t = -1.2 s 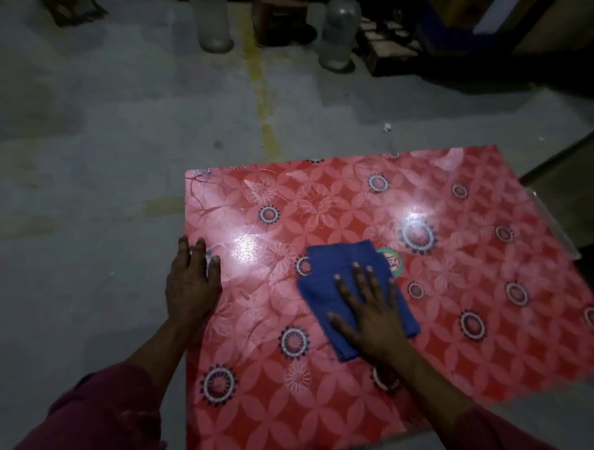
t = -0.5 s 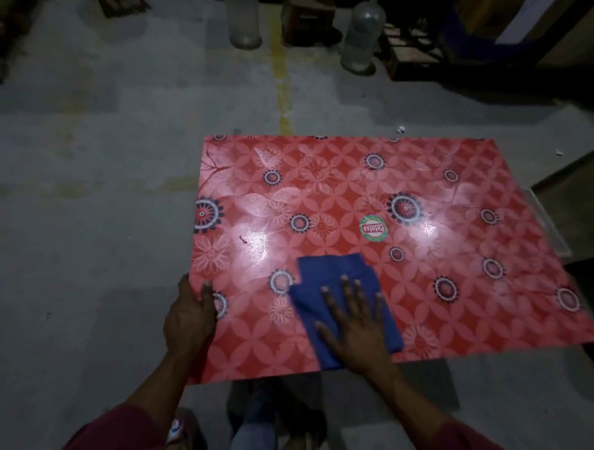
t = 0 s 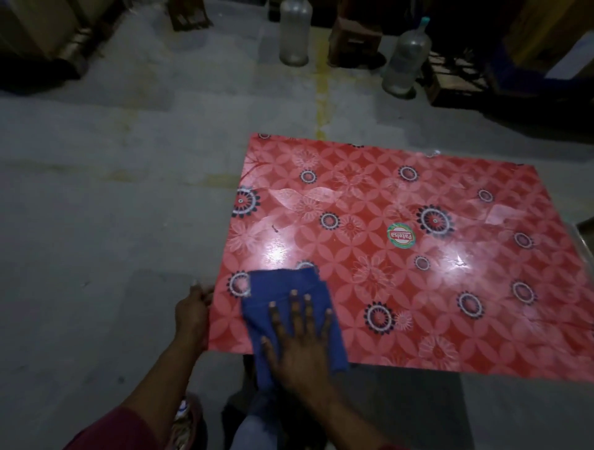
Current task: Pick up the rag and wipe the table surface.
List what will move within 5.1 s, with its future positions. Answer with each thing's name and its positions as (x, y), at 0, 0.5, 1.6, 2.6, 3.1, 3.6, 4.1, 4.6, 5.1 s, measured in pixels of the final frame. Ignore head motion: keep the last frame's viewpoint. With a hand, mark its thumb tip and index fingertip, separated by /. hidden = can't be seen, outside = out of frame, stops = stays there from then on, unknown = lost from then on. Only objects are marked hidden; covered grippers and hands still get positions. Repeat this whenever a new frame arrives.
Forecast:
blue cloth rag: (291, 323) (266, 244) (266, 203) (257, 184) (280, 148) (304, 216) (312, 275) (318, 293) (300, 302)
left hand: (197, 284)/(219, 291) (175, 271)/(208, 281) (226, 229)/(230, 239) (228, 229)/(230, 241) (224, 235)/(226, 242) (228, 243)/(226, 243) (230, 227)/(230, 234) (232, 255)/(241, 271) (303, 308)/(304, 298)
right hand: (264, 340)/(275, 305) (252, 264)/(252, 233) (255, 223)/(250, 197) (245, 203)/(236, 184) (261, 148)/(268, 135) (297, 236)/(286, 212) (298, 291)/(293, 266) (321, 280)/(309, 291) (346, 261)/(308, 273)

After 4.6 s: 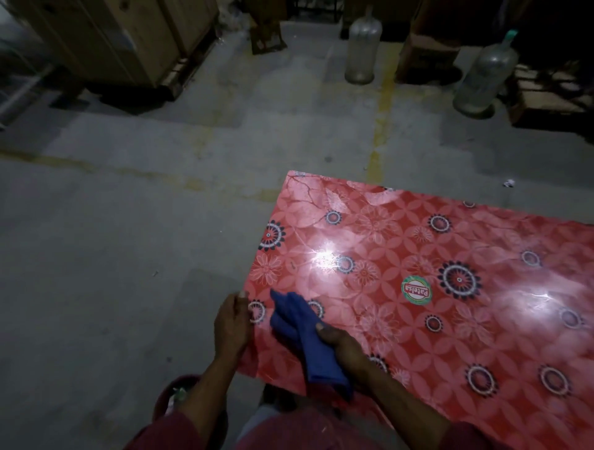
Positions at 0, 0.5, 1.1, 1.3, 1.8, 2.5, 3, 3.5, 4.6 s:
blue cloth rag: (308, 341) (279, 353) (388, 429) outside outside outside outside outside outside
left hand: (241, 294)/(250, 306) (280, 359)/(289, 346) (388, 438)/(388, 405) outside/(467, 446) outside/(564, 449) outside outside outside outside
right hand: (310, 331)/(302, 336) (319, 328)/(291, 329) outside/(405, 397) outside outside outside outside outside outside

